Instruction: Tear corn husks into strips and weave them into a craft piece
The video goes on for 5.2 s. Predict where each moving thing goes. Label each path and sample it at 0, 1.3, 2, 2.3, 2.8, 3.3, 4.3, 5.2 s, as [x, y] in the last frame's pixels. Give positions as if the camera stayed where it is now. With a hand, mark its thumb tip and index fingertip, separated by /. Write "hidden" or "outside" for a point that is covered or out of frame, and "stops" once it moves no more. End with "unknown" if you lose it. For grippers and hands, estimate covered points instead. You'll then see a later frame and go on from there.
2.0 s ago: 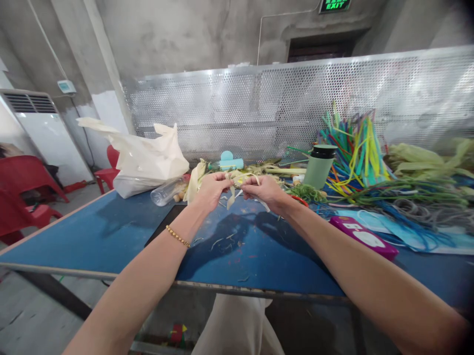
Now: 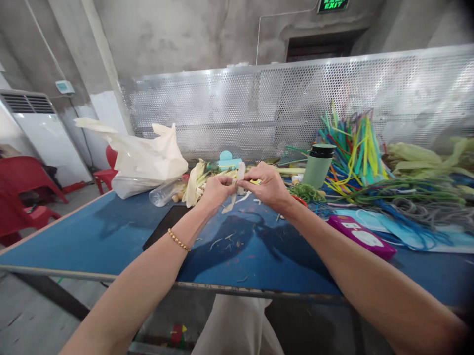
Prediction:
pale woven corn husk strips: [238, 184] [240, 185] [243, 194] [242, 192] [240, 190] stops
left hand: [244, 187]/[238, 188] [247, 192]/[240, 194] [243, 197]/[241, 193] [244, 198]/[241, 195] [244, 196]/[237, 194] [237, 192]/[232, 192] [238, 191]/[236, 192] [243, 195]/[240, 186]
right hand: [238, 182]/[242, 187] [243, 180]/[246, 184] [266, 193]/[257, 191] [253, 184]/[255, 187] [244, 181]/[248, 186] [249, 183]/[249, 186] [248, 185]/[250, 187] [241, 187]/[241, 191]

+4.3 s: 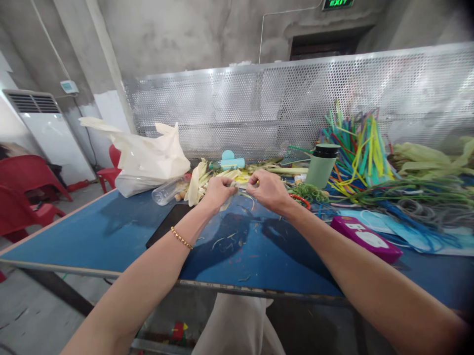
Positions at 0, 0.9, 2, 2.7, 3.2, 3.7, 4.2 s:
pale woven corn husk strips: [239, 187] [239, 190] [242, 195] [246, 195] [251, 203] [253, 198] [246, 193]
left hand: [240, 191]/[238, 191] [245, 194]/[241, 185] [247, 203]/[240, 173] [255, 204]/[247, 200] [261, 213]/[250, 205] [260, 207]/[251, 195] [251, 199]/[244, 190]
right hand: [250, 185]/[252, 187] [242, 187]/[243, 190] [240, 195]/[243, 197] [239, 185]/[241, 186] [240, 192]/[241, 192] [246, 176]/[245, 184] [248, 191]/[253, 199]

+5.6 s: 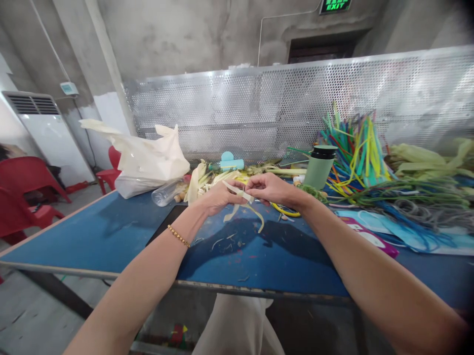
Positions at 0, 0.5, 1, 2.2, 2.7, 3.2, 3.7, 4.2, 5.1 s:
left hand: [249, 204]/[248, 192] [249, 204]/[250, 190] [247, 185]/[240, 195] [237, 175]/[239, 181] [250, 196]/[244, 197] [250, 196]/[244, 200] [248, 188]/[241, 194] [247, 190]/[240, 195] [247, 201]/[242, 194]

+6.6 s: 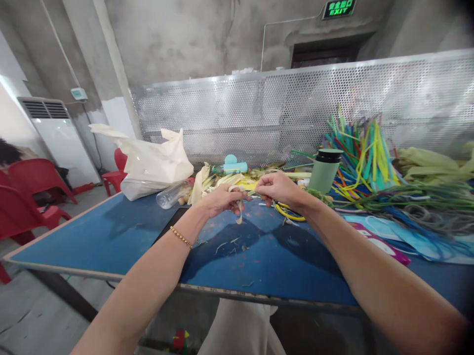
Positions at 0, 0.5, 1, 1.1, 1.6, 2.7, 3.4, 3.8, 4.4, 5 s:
pale woven corn husk strips: [242, 194] [243, 195] [240, 194] [241, 193] [242, 195] [238, 191] [244, 194] [245, 196] [246, 197] [246, 204]
left hand: [250, 197]/[249, 201] [252, 199]/[248, 203] [247, 189]/[242, 195] [246, 187]/[243, 192] [247, 196]/[245, 198] [243, 193]/[240, 192] [249, 194]/[244, 197] [250, 198]/[243, 201] [249, 201]/[247, 201] [246, 212]/[242, 206]
right hand: [257, 193]/[258, 195] [251, 192]/[253, 198] [254, 180]/[256, 185] [250, 184]/[255, 194] [245, 195]/[246, 200] [253, 177]/[262, 190] [244, 190]/[247, 192] [245, 188]/[249, 190] [244, 186]/[249, 190] [239, 197]/[234, 198]

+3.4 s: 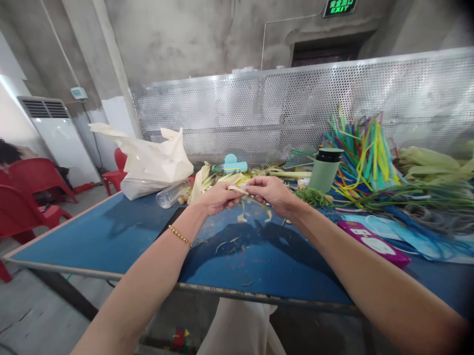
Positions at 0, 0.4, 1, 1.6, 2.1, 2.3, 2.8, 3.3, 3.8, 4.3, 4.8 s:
pale woven corn husk strips: [244, 193] [245, 195] [246, 197] [246, 204] [250, 196] [250, 194] [250, 198] [248, 202] [244, 196] stops
left hand: [249, 194]/[244, 196] [249, 198]/[242, 201] [248, 201]/[247, 201] [245, 212]/[241, 206] [253, 202]/[247, 204] [253, 200]/[247, 202] [258, 205]/[249, 209] [259, 211]/[251, 206] [252, 198]/[249, 200] [253, 192]/[245, 199] [251, 201]/[245, 202]
right hand: [243, 190]/[246, 191] [244, 187]/[248, 190] [244, 186]/[248, 190] [239, 197]/[233, 197] [240, 187]/[245, 187] [244, 181]/[250, 183] [247, 186]/[247, 187] [246, 189]/[243, 189] [250, 182]/[256, 194] [245, 187]/[249, 191] [243, 187]/[250, 193]

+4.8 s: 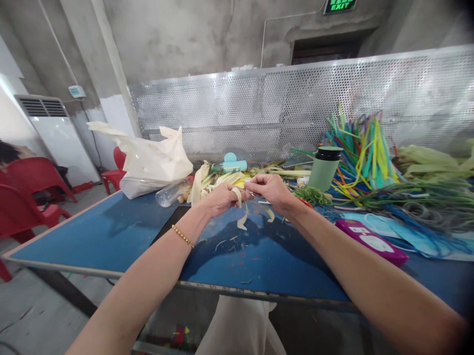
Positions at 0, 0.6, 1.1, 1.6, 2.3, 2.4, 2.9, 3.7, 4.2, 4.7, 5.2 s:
left hand: [251, 200]/[245, 200] [247, 185]/[241, 192] [243, 178]/[245, 183] [243, 177]/[245, 181] [245, 183]/[237, 189] [245, 182]/[238, 188] [247, 187]/[243, 186] [247, 189]/[246, 188] [250, 184]/[245, 193] [252, 191]/[244, 197] [246, 184]/[243, 191]

